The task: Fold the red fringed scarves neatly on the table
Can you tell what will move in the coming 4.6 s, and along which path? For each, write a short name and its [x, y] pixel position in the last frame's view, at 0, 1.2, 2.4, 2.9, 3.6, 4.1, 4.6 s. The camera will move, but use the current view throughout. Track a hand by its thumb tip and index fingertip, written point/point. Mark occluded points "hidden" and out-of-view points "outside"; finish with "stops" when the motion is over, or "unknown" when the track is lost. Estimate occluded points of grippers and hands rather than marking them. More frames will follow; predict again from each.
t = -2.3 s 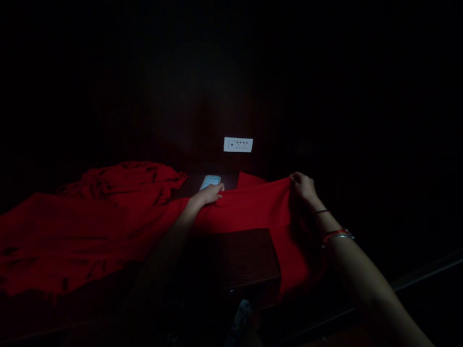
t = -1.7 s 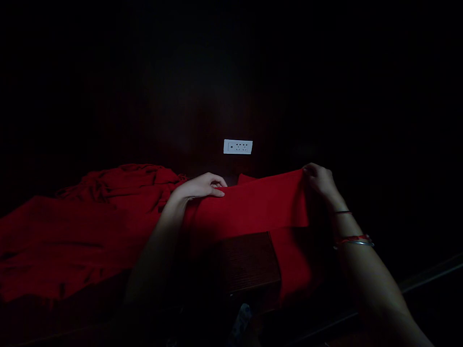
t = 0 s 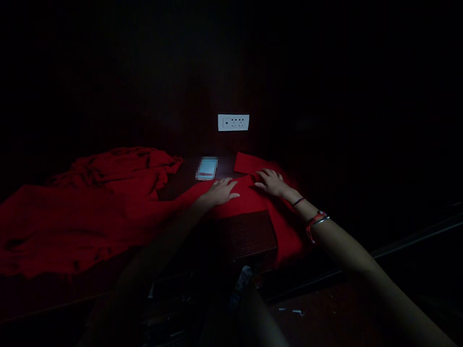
left hand: [235, 195]/[234, 183] [225, 210]/[237, 205] [229, 207]/[230, 207] [229, 206]/[229, 205] [228, 208]/[229, 208] [230, 210]/[232, 212] [227, 205]/[231, 207]
right hand: [258, 182]/[258, 172] [263, 211]/[253, 204] [256, 206]/[253, 206] [258, 204]/[254, 203] [262, 207]/[259, 206] [252, 214]/[249, 212] [246, 208]/[243, 209]

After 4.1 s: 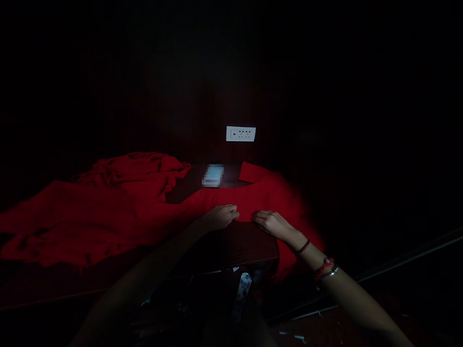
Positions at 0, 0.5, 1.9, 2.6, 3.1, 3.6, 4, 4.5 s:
red fringed scarf: [239, 201] [238, 200] [237, 201] [242, 203] [245, 200] stops
left hand: [233, 217]/[235, 219] [230, 212]/[234, 214] [235, 221]/[235, 220] [235, 221]/[238, 209] [243, 205]/[237, 195] [242, 204]/[236, 195] unknown
right hand: [255, 223]/[251, 220] [249, 216]/[246, 217] [253, 220]/[247, 221] [278, 212]/[276, 203] [260, 194]/[260, 185] [280, 183]/[276, 182] [280, 169]/[277, 169] [286, 175]/[280, 173]

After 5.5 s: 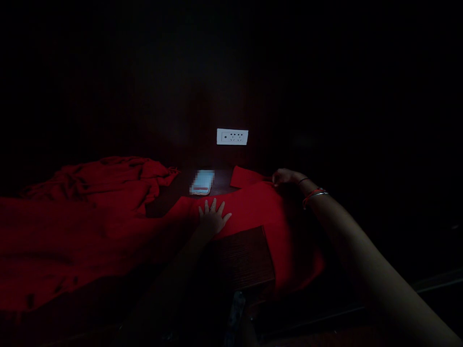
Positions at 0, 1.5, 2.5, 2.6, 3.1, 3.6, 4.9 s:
red fringed scarf: [237, 208] [238, 207] [237, 207] [237, 207] [239, 201] [223, 186] [233, 215]
left hand: [231, 214]/[223, 203] [232, 214]/[223, 202] [232, 215]/[227, 201] [228, 210]/[222, 197] [232, 183]/[234, 178] [199, 168]/[202, 165] [228, 238]/[232, 220]
right hand: [276, 186]/[273, 185] [275, 179]/[273, 180] [268, 184]/[265, 181] [269, 179]/[265, 177] [278, 146]/[272, 145] [285, 156]/[282, 160] [281, 225]/[283, 204]

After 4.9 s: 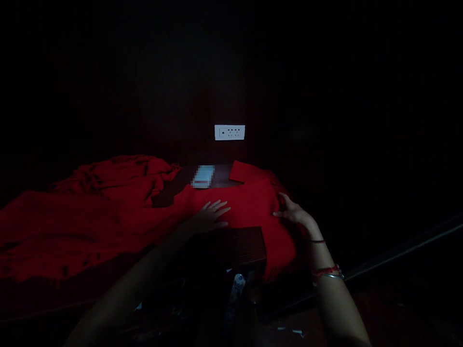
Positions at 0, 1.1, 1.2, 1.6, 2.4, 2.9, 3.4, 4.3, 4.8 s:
left hand: [227, 225]/[231, 210] [223, 223]/[227, 207] [223, 223]/[227, 208] [219, 216]/[226, 215] [218, 222]/[221, 224] [222, 230]/[223, 233] [225, 231]/[231, 215] [230, 227]/[234, 220] [232, 226]/[230, 228]
right hand: [275, 213]/[278, 194] [300, 201]/[294, 194] [297, 206]/[290, 199] [274, 213]/[271, 213] [278, 218]/[274, 216] [281, 218]/[278, 217] [262, 225]/[257, 223] [258, 220]/[253, 219] [260, 224]/[256, 225]

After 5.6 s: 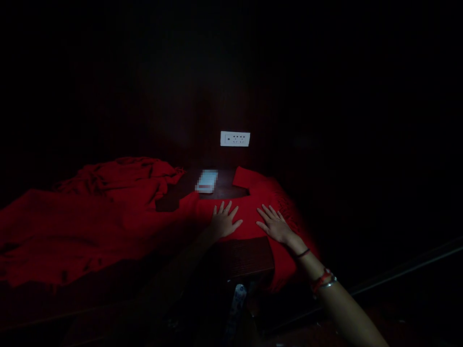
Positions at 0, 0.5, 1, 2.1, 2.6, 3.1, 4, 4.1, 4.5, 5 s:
red fringed scarf: [242, 217] [240, 217] [239, 216] [236, 216] [237, 214] [235, 216] [218, 220] [219, 218] [224, 210] [231, 200]
left hand: [242, 221]/[237, 207] [243, 222]/[234, 205] [239, 234]/[238, 224] [230, 239]/[230, 240] [249, 242]/[256, 228] [239, 229]/[242, 216] [195, 196]/[189, 187] [196, 197]/[191, 189] [189, 191]/[186, 193] [196, 184]/[192, 188]
right hand: [257, 223]/[257, 210] [257, 205]/[257, 194] [259, 234]/[253, 232] [254, 238]/[248, 237] [278, 231]/[271, 223] [262, 230]/[256, 221] [248, 204]/[244, 198] [253, 196]/[250, 191] [266, 186]/[265, 187] unknown

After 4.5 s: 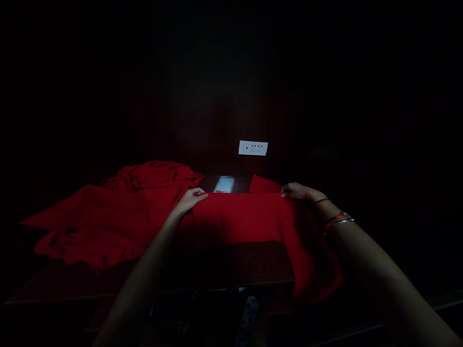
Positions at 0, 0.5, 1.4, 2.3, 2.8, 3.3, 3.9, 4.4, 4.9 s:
red fringed scarf: [240, 217] [248, 207] [235, 216] [236, 218] [238, 216] [239, 216] [239, 216] [224, 217] [222, 217]
left hand: [209, 195]/[206, 197] [216, 189]/[211, 193] [206, 225]/[210, 229] [201, 234]/[204, 238] [243, 232]/[243, 218] [240, 233]/[241, 218] [240, 230]/[242, 218] [199, 205]/[198, 200] [175, 210]/[181, 203]

